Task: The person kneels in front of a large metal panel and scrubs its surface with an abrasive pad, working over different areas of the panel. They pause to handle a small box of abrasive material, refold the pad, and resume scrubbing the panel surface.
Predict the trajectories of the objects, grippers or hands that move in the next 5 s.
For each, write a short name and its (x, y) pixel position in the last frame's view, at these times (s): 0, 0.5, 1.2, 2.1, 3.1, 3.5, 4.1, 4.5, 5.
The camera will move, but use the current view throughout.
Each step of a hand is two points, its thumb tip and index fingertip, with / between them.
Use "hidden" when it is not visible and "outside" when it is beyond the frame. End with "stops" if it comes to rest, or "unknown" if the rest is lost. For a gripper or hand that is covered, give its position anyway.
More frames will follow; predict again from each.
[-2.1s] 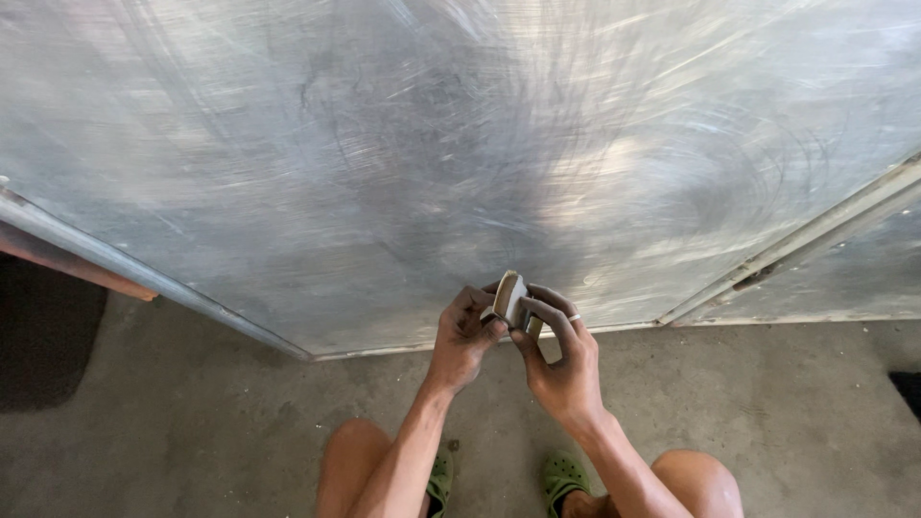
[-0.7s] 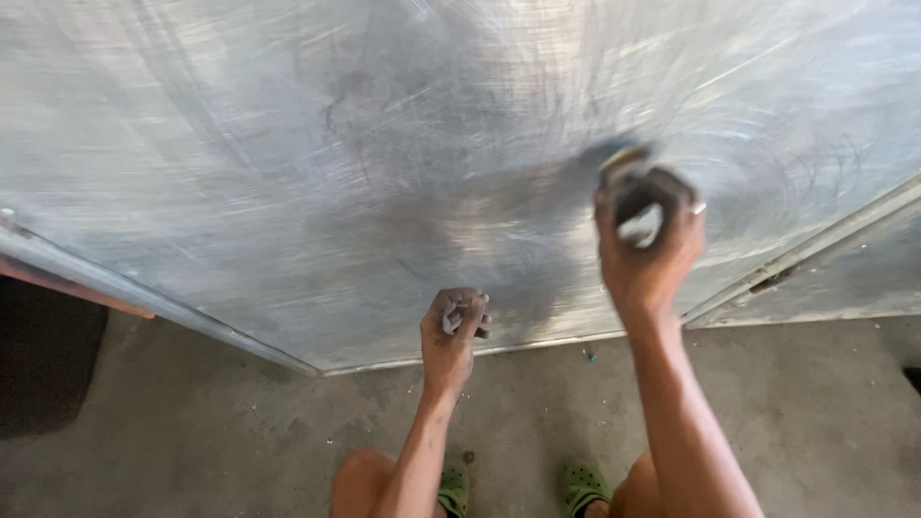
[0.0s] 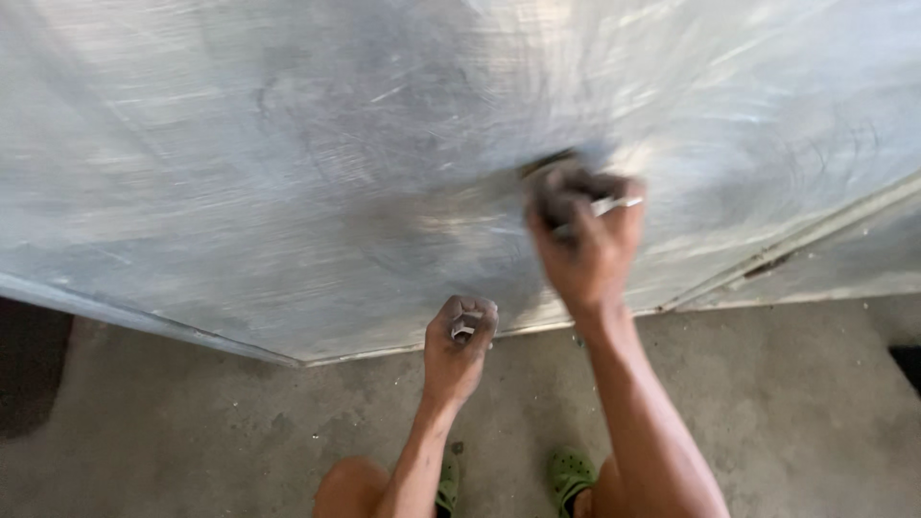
gray abrasive sanding pad: (558, 178) (562, 172) (627, 175) (516, 233) (674, 243) (691, 206) (689, 181) (794, 172) (839, 147)
left hand: (492, 312)/(490, 314) (507, 314)/(507, 316) (512, 320)/(510, 319) (491, 319)/(491, 319) (522, 340)/(518, 344) (535, 355)/(530, 360) (546, 355)/(541, 355) (524, 358)/(521, 360) (507, 373)/(506, 376)
right hand: (549, 197)/(570, 191) (557, 185)/(580, 180) (589, 193)/(620, 188) (519, 248)/(539, 235) (711, 215)/(714, 226) (696, 200)/(709, 209) (678, 184)/(702, 193) (820, 155)/(819, 161) (853, 128)/(863, 122)

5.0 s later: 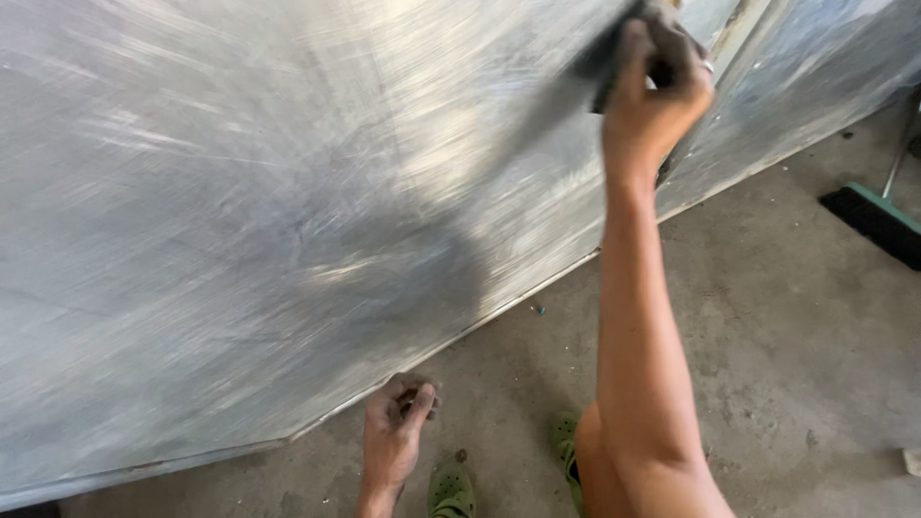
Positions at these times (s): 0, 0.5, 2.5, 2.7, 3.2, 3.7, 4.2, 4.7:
gray abrasive sanding pad: (633, 52) (568, 26) hidden (492, 45) (568, 49) (627, 52) outside outside
left hand: (433, 389)/(438, 391) (438, 386)/(443, 386) (438, 388)/(441, 389) (447, 380)/(451, 380) (439, 381)/(439, 384) (458, 387)/(458, 389) (471, 380)/(471, 385) (465, 379)/(466, 383)
right hand: (634, 29)/(643, 18) (548, 30)/(557, 30) unknown

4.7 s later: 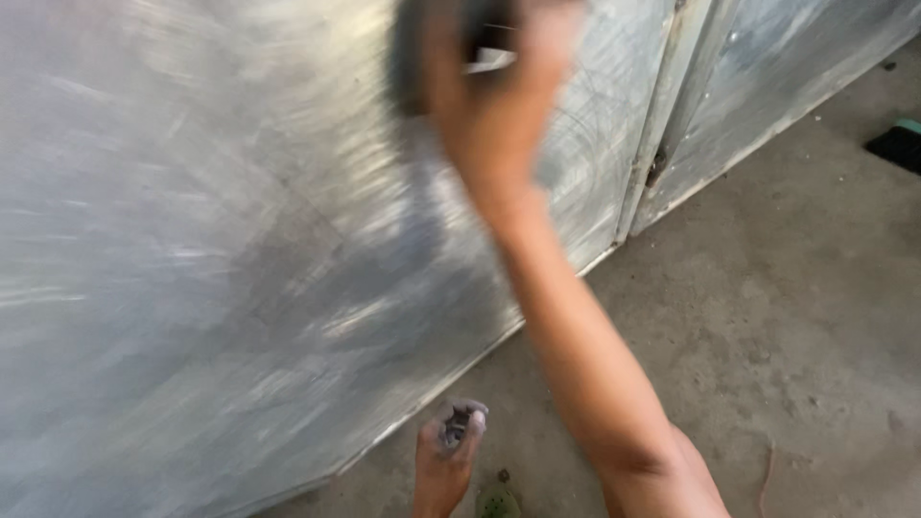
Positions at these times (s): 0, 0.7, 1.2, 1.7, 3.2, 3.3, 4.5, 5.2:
gray abrasive sanding pad: (460, 36) (445, 8) (611, 20) (446, 6) outside outside (592, 115) (502, 384)
left hand: (477, 415)/(479, 418) (472, 411)/(475, 411) (480, 410)/(482, 411) (499, 403)/(500, 410) (489, 415)/(485, 415) (495, 409)/(495, 413) (498, 421)/(494, 416) (464, 425)/(461, 413)
right hand: (428, 12)/(458, 2) outside outside (449, 35)/(465, 4) outside outside (596, 72)/(606, 85) (479, 385)/(491, 359)

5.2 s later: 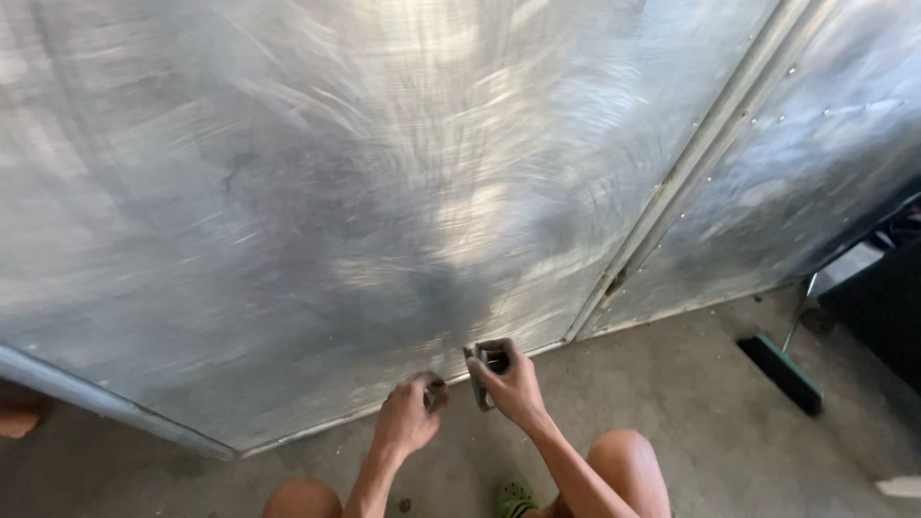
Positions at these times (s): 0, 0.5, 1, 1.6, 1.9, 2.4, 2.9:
gray abrasive sanding pad: (486, 368) (458, 383) (429, 368) (424, 378) (388, 324) (403, 96) (414, 124)
left hand: (444, 391)/(440, 386) (447, 380)/(445, 381) (410, 354)/(417, 348) (414, 370)/(409, 363) (412, 324)/(394, 315) (424, 119)/(409, 96) (415, 136)/(416, 132)
right hand: (472, 361)/(483, 350) (456, 367)/(461, 361) (441, 346)/(432, 349) (430, 353)/(430, 353) (441, 338)/(445, 333) (450, 336)/(458, 320) (455, 350)/(461, 331)

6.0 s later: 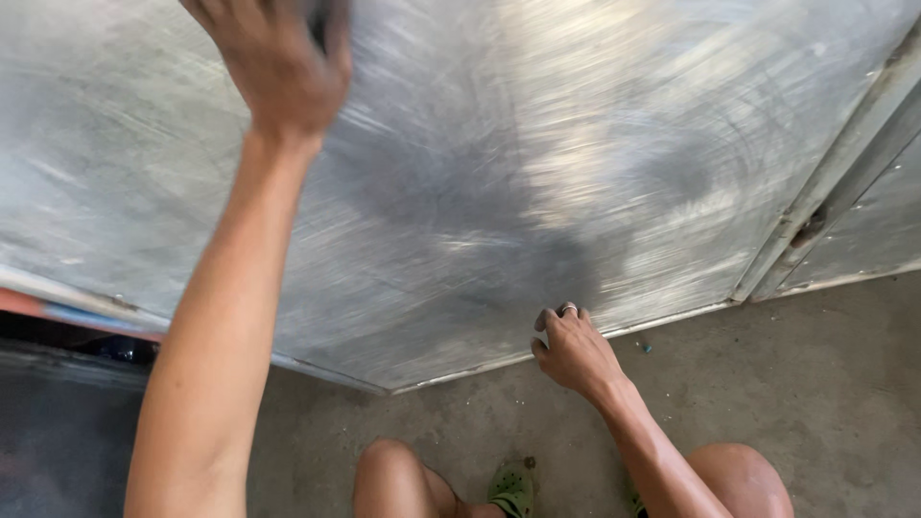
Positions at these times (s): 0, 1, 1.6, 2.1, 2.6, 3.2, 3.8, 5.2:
gray abrasive sanding pad: hidden hidden (351, 266) (454, 214) (597, 141) (386, 320) (478, 348) (509, 332)
right hand: (537, 342)/(545, 325) (537, 365)/(544, 350) (552, 357)/(561, 343) (525, 401)/(526, 380) (522, 411)/(521, 397) (530, 398)/(529, 387) (496, 337)/(507, 328) (501, 325)/(517, 315)

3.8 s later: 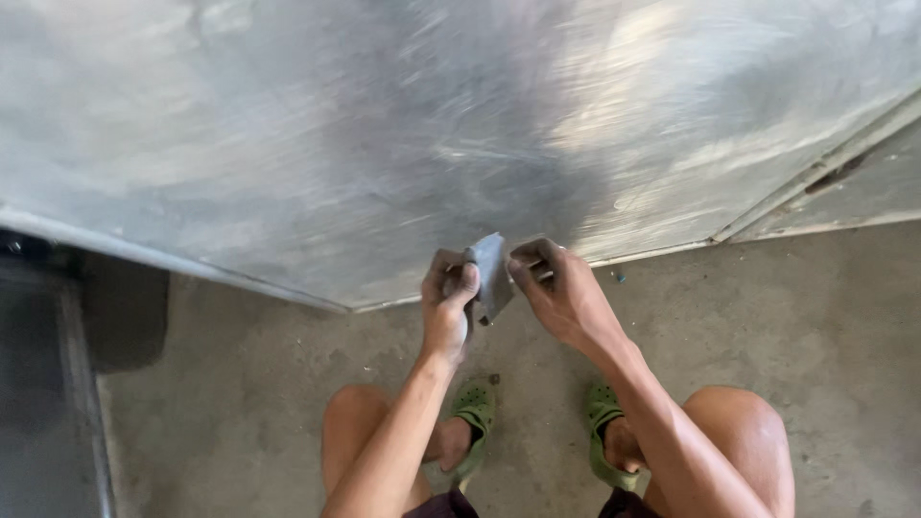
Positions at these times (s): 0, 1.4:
gray abrasive sanding pad: (489, 276) (525, 262)
left hand: (473, 267)/(470, 264) (503, 242)/(513, 233)
right hand: (515, 267)/(523, 257) (519, 253)/(535, 242)

